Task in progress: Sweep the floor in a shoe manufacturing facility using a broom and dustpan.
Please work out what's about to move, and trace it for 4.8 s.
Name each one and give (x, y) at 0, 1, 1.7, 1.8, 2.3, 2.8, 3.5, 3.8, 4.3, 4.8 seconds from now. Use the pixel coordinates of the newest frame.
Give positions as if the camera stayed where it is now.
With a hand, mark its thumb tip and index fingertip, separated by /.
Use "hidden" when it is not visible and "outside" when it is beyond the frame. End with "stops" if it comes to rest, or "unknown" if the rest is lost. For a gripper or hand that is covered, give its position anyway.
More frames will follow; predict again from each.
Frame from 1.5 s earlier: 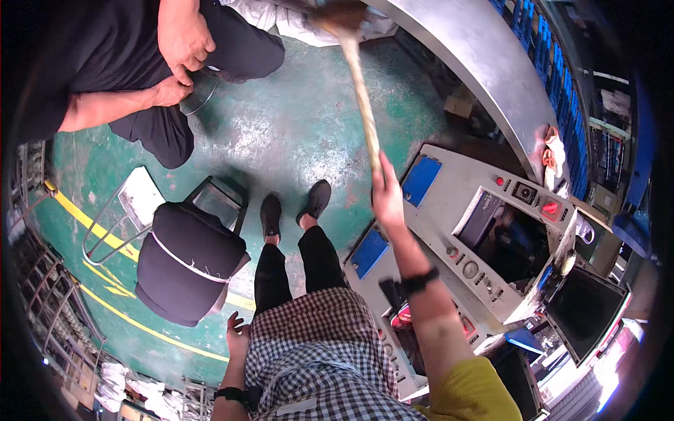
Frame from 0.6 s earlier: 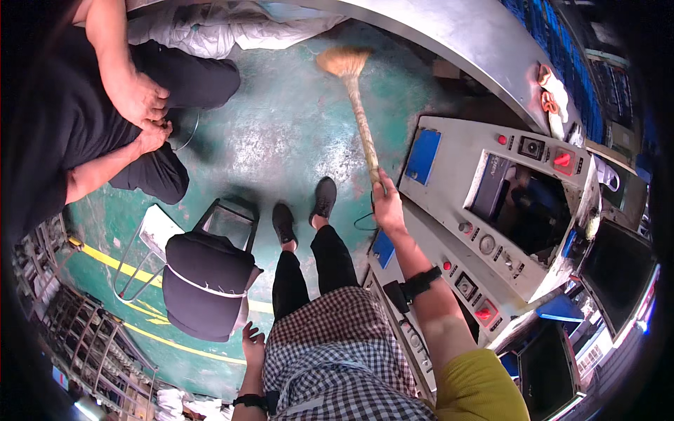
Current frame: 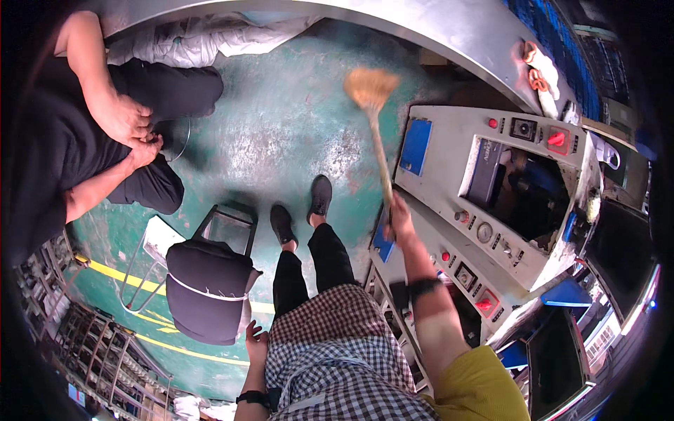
straw broom: (377, 139) (381, 191) (381, 134) (374, 155) (330, 153) (338, 214) (362, 158) (344, 234) (292, 109) (339, 258)
left hand: (264, 334)/(253, 321) (242, 321)/(234, 307) (232, 320)/(225, 304) (232, 322)/(224, 305) (231, 320)/(223, 305) (227, 325)/(220, 311) (225, 324)/(216, 311) (232, 323)/(225, 309) (232, 328)/(224, 315) (231, 323)/(223, 308)
right hand: (393, 201)/(390, 194) (356, 243)/(360, 238) (373, 185)/(377, 176) (363, 211)/(366, 200) (337, 239)/(344, 222) (340, 292)/(346, 276) (359, 217)/(364, 205) (338, 316)/(343, 302) (315, 165)/(317, 155) (348, 333)/(351, 321)

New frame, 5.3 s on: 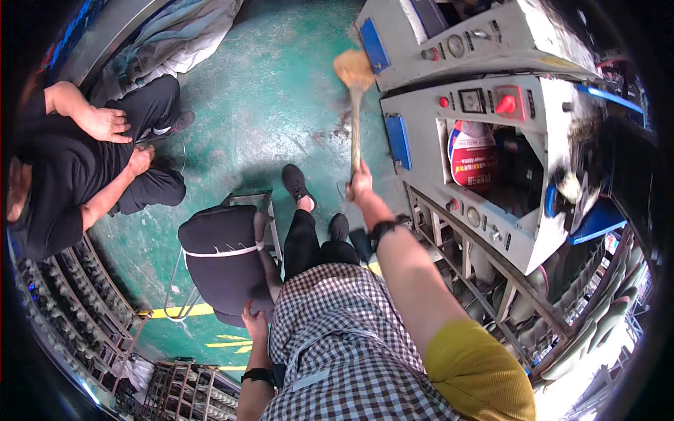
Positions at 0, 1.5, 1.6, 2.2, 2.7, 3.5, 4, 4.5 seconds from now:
straw broom: (356, 116) (343, 203) (346, 192) (362, 207) (352, 262) (394, 265) (325, 243) (343, 260)
left hand: (263, 311)/(251, 301) (271, 346)/(262, 335) (271, 344)/(263, 333) (266, 351)/(259, 340) (263, 350)/(255, 338) (263, 345)/(254, 334) (254, 328)/(240, 318) (217, 236)/(202, 222)
right hand: (358, 166)/(361, 157) (349, 271)/(356, 257) (348, 252)/(354, 239) (339, 250)/(344, 244) (337, 305)/(339, 296) (378, 304)/(378, 295) (349, 300)/(352, 285) (369, 316)/(372, 306)

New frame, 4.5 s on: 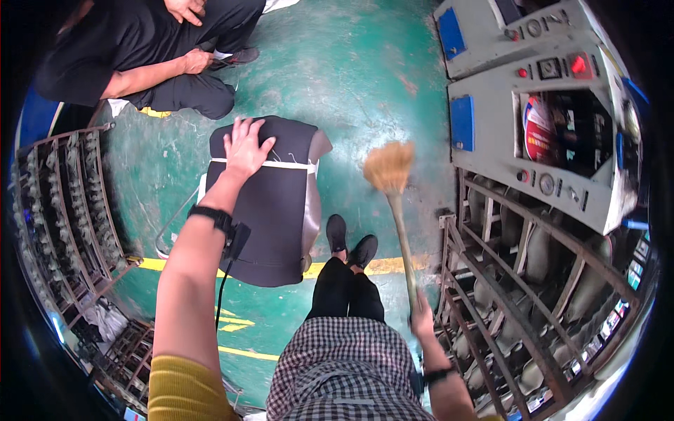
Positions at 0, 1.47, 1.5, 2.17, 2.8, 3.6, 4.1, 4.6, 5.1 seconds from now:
straw broom: (400, 226) (306, 184) (294, 178) (395, 207) (385, 112) (404, 104) (421, 217) (431, 189) (311, 228)
metal stool with dark cushion: (265, 200) (263, 267) (263, 267) (259, 272) (282, 214) (294, 188) (335, 90) (347, 84) (347, 84)
long-handled metal dustpan: (195, 205) (195, 205) (195, 205) (195, 205) (195, 205) (195, 205) (195, 205) (195, 205) (211, 216)
left hand: (271, 141)/(260, 121) (296, 270)/(290, 272) (295, 272)/(289, 275) (293, 278)/(287, 280) (305, 152)/(298, 143) (256, 244)/(263, 249) (288, 153)/(284, 156) (164, 253)/(140, 256) (178, 231)/(167, 230)
right hand: (415, 301)/(418, 291) (383, 248)/(379, 232) (371, 235)/(366, 220) (457, 272)/(457, 259) (411, 170)/(411, 163) (417, 180)/(422, 166) (433, 301)/(439, 290) (429, 254)/(431, 242) (338, 304)/(342, 289)

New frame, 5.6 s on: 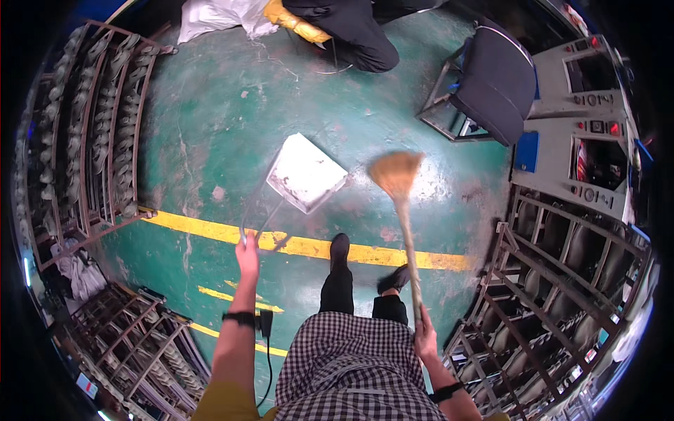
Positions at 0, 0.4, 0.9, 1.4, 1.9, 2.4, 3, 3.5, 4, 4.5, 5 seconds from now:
straw broom: (406, 232) (317, 121) (406, 250) (338, 251) (463, 263) (461, 275) (481, 246) (455, 263) (465, 306) (459, 307) (447, 309)
long-handled metal dustpan: (303, 176) (282, 233) (255, 286) (262, 314) (359, 279) (427, 236) (432, 242) (417, 254) (417, 262) (434, 267) (434, 264)
left hand: (251, 231)/(255, 241) (242, 303)/(251, 309) (225, 355)/(234, 358) (230, 372)/(238, 373) (275, 336)/(282, 340) (389, 270)/(381, 266) (408, 268)/(401, 264) (390, 280)/(382, 274) (403, 285)/(398, 277) (437, 283)/(430, 273) (440, 277)/(435, 266)
right hand: (421, 321)/(424, 306) (358, 169)/(357, 159) (434, 329)/(439, 314) (384, 280)/(386, 278) (459, 326)/(462, 316) (444, 320)/(448, 311) (459, 280)/(461, 272) (429, 315)/(433, 306) (428, 365)/(441, 359) (433, 363)/(443, 349) (410, 355)/(425, 342)

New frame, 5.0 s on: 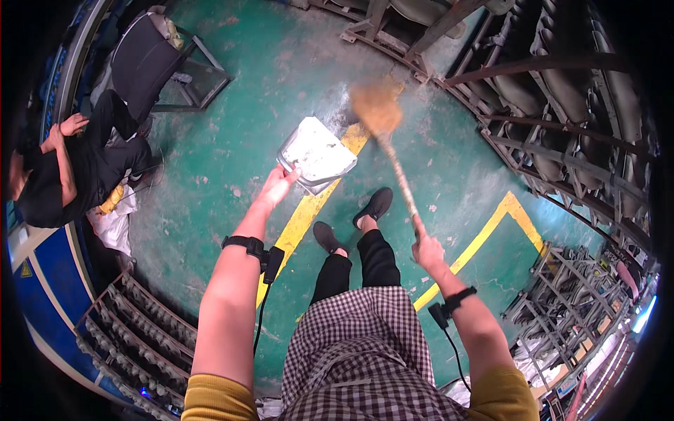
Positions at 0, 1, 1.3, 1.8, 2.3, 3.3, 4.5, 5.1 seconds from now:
straw broom: (395, 161) (320, 98) (389, 163) (370, 212) (395, 220) (366, 304) (495, 315) (541, 303)
long-handled metal dustpan: (317, 155) (289, 206) (296, 229) (302, 239) (304, 263) (322, 302) (456, 311) (582, 301)
left hand: (299, 170)/(295, 166) (284, 256)/(283, 257) (287, 262)/(284, 259) (286, 260)/(285, 257) (296, 291)/(293, 286) (311, 318)/(308, 315) (432, 338)/(428, 336) (577, 313)/(576, 308)
right hand: (420, 246)/(419, 215) (395, 127)/(379, 114) (479, 214)/(465, 196) (403, 279)/(406, 262) (423, 282)/(426, 264) (407, 340)/(408, 328) (480, 346)/(481, 340) (532, 321)/(527, 319)

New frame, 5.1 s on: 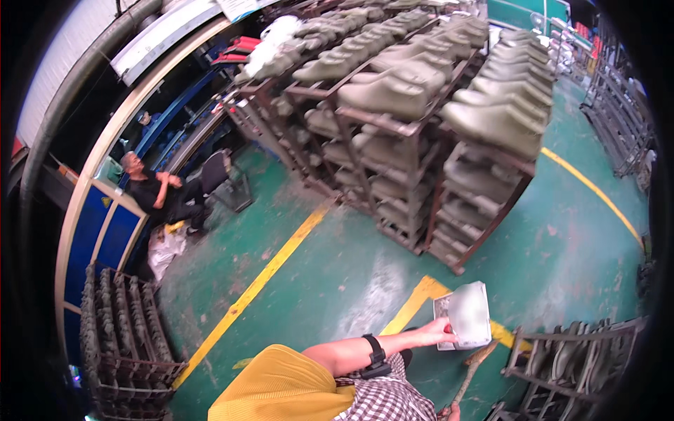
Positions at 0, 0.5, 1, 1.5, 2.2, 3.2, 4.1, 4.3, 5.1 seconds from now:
straw broom: (467, 381) (551, 321) (595, 240) (611, 229) (603, 129) (595, 77) (606, 84) (609, 86) (620, 95)
long-handled metal dustpan: (462, 317) (581, 256) (598, 183) (596, 136) (581, 75) (588, 52) (589, 65) (591, 66) hidden
left hand: (461, 337)/(459, 332) (582, 270)/(581, 264) (594, 193)/(592, 192) (587, 130)/(584, 130) (575, 72)/(573, 72) (593, 59)/(591, 58) (593, 76)/(593, 75) (596, 74)/(594, 73) (597, 63)/(596, 63)
right hand: (452, 406)/(447, 406) (552, 324)/(547, 321) (592, 260)/(591, 262) (611, 235)/(611, 233) (608, 135)/(608, 136) (596, 79)/(596, 83) (606, 83)/(606, 85) (608, 85)/(608, 86) (618, 93)/(619, 97)

